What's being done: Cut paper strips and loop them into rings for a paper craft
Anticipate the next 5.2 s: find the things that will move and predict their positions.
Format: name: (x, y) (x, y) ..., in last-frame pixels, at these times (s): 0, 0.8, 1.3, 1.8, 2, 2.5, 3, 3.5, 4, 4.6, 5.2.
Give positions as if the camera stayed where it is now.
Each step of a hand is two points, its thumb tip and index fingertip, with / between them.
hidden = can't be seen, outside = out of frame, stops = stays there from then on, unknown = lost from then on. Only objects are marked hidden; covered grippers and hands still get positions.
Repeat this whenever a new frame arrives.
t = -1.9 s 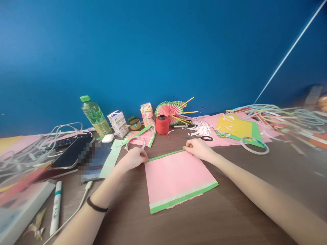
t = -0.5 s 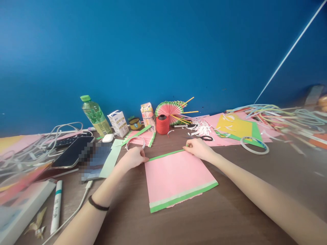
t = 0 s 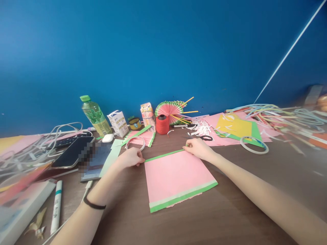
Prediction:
narrow bright green paper strip: (166, 154) (167, 154) (168, 153) (167, 154) (167, 154) (168, 154) (168, 154) (168, 154) (171, 152) (174, 154) (178, 152)
left hand: (144, 161)/(141, 162) (149, 155)/(149, 157) (153, 158)/(150, 158) (153, 157)/(150, 158) (153, 157)/(150, 158) (153, 157)/(150, 158) (152, 157)/(150, 158) (152, 157)/(151, 158) (162, 162)/(167, 158) (168, 163)/(172, 158) (176, 169)/(177, 154)

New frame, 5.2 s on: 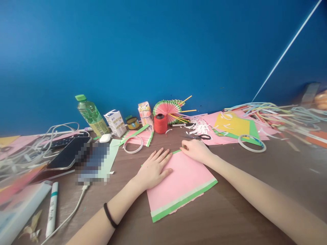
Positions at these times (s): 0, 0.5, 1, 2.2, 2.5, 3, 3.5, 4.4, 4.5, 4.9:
narrow bright green paper strip: (175, 152) (175, 152) (175, 152) (175, 152) (175, 153) (175, 152) (174, 153) (160, 147) (164, 145) (164, 145)
pink paper sheet with green border: (178, 180) (178, 180) (178, 180) (178, 180) (178, 180) (178, 181) (176, 181) (171, 167) stops
blue smartphone with white cable: (93, 163) (93, 163) (93, 163) (93, 163) (93, 163) (93, 163) (93, 163) (93, 163) (93, 163) (82, 167)
right hand: (183, 148)/(185, 149) (182, 148)/(185, 148) (183, 148)/(185, 148) (188, 146)/(190, 147) (185, 143)/(188, 143) (186, 145)/(190, 145) (185, 147)/(190, 146) (174, 155)/(168, 149) (175, 153)/(169, 148) unknown

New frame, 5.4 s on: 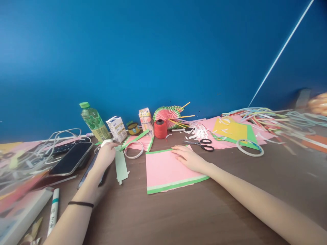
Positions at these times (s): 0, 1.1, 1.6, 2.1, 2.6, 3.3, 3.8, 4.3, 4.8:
wide pale green paper strip: (121, 165) (139, 143) (138, 141) (141, 141) (146, 143) stops
black-handled scissors: (202, 144) (201, 144) (199, 143) (187, 151) (184, 156) (183, 156) stops
blue smartphone with white cable: (89, 167) (95, 170) stops
left hand: (114, 149)/(120, 148) (130, 138)/(129, 135) (131, 138)/(127, 135) (128, 137)/(123, 137) (132, 139)/(128, 138) (133, 140)/(130, 139) (133, 141)/(129, 140) (133, 140)/(129, 138) (132, 136)/(134, 136)
right hand: (177, 157)/(170, 152) (206, 145)/(201, 142) (203, 144)/(194, 136) (186, 157)/(180, 150) (184, 165)/(175, 155) (183, 165)/(174, 154) (183, 164)/(174, 157) (183, 161)/(177, 158) (183, 160)/(177, 157)

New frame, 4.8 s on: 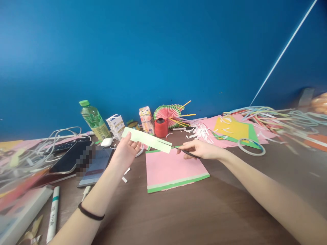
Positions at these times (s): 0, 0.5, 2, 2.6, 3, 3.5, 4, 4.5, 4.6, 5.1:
wide pale green paper strip: (147, 139) (146, 139) (150, 154) (144, 150) (139, 143) (141, 141) (144, 141) (149, 144) (149, 144) (153, 146)
black-handled scissors: (182, 150) (181, 152) (180, 153) (180, 145) (178, 148) (179, 159) (176, 158) (173, 158) stops
left hand: (131, 134)/(133, 134) (141, 139)/(140, 139) (149, 143)/(152, 141) (142, 142)/(144, 138) (137, 139)/(139, 138) (136, 138)/(137, 137) (139, 139)/(139, 138) (144, 141)/(144, 140) (146, 141)/(145, 140) (156, 147)/(152, 142)
right hand: (183, 158)/(178, 155) (182, 160)/(174, 155) (183, 158)/(176, 161) (180, 147)/(175, 151) (179, 152)/(174, 153) (179, 165)/(174, 166) (177, 164)/(171, 166) (174, 164)/(170, 166) (174, 164)/(171, 166) (173, 164)/(167, 162)

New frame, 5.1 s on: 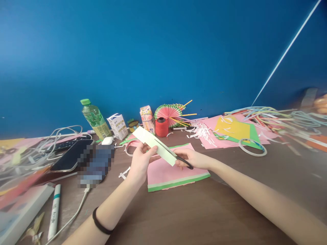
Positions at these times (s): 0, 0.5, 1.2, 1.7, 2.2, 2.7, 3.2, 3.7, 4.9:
wide pale green paper strip: (155, 145) (156, 146) (156, 146) (156, 147) (162, 151) (162, 151) (162, 151) (168, 157) (169, 158)
left hand: (158, 146)/(153, 141) (159, 148)/(155, 143) (159, 147)/(155, 143) (155, 144)/(155, 143) (161, 149)/(161, 147) (161, 149)/(161, 148) (156, 145)/(157, 145) (163, 149)/(165, 151) (158, 147)/(160, 149)

